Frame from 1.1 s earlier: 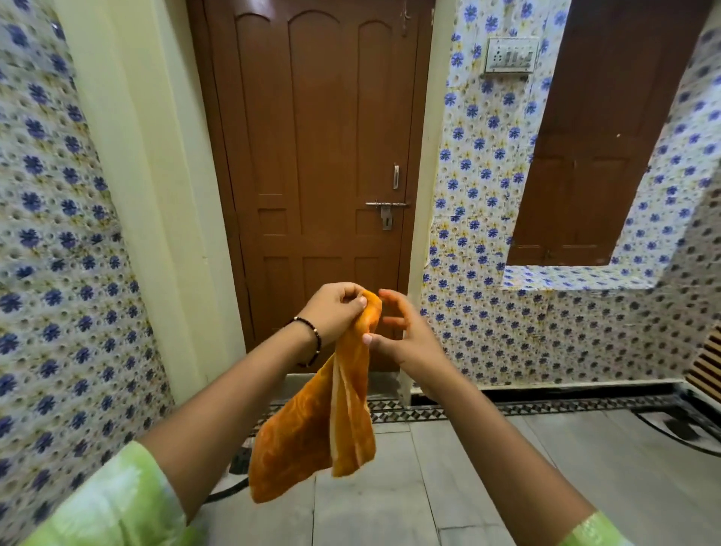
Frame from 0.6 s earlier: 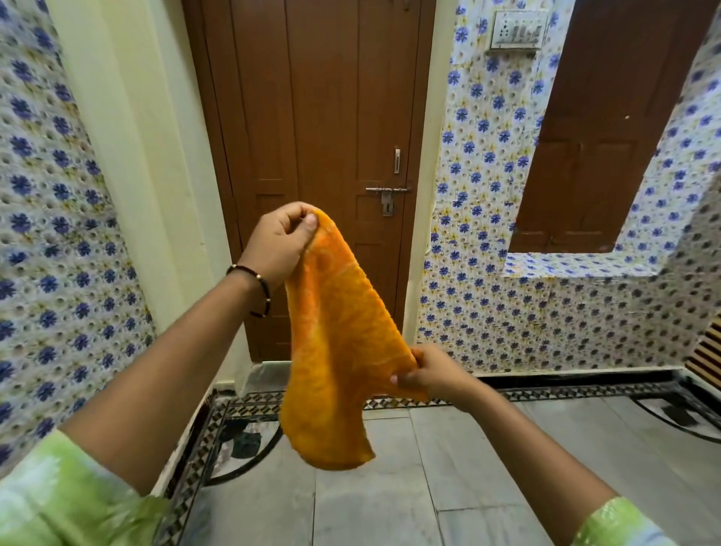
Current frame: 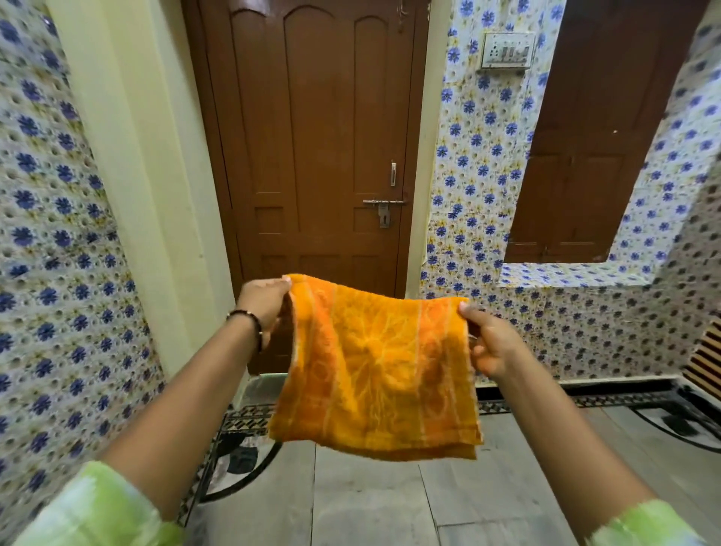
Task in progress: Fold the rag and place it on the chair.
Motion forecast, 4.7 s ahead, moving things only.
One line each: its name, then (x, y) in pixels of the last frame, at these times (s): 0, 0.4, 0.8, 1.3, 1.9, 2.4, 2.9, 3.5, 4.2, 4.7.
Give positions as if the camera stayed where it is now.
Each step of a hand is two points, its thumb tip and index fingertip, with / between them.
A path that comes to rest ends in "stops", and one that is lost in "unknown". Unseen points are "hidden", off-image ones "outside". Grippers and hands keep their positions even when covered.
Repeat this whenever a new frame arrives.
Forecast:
orange patterned rag: (377, 366) (368, 381) (347, 378) (357, 311) (383, 368) (381, 356) (399, 357) (534, 426) outside outside
left hand: (291, 277)/(295, 284) (379, 284)/(379, 282) (360, 272)/(372, 273) (295, 239)/(317, 249) (367, 326)/(369, 322) (346, 329)/(344, 303) (358, 307)/(362, 299) (489, 348)/(491, 339) outside outside
right hand: (454, 308)/(452, 318) (380, 312)/(369, 289) (391, 340)/(383, 321) (393, 254)/(402, 253) (419, 325)/(405, 344) (415, 340)/(411, 302) (446, 319)/(444, 318) (561, 427)/(557, 409) outside outside

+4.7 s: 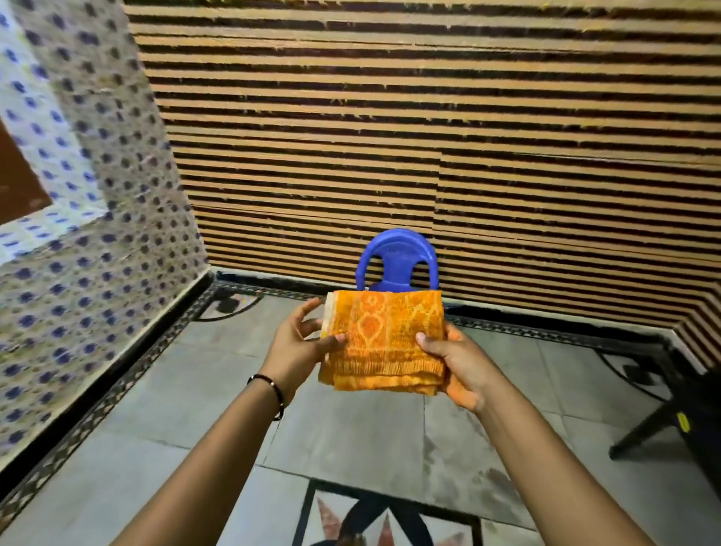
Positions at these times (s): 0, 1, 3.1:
orange patterned rag: (382, 340) (399, 225) (393, 294)
left hand: (345, 336)/(321, 298) (381, 219)/(374, 210) (381, 295)/(380, 294)
right hand: (411, 335)/(411, 318) (413, 225)/(410, 222) (405, 297)/(404, 300)

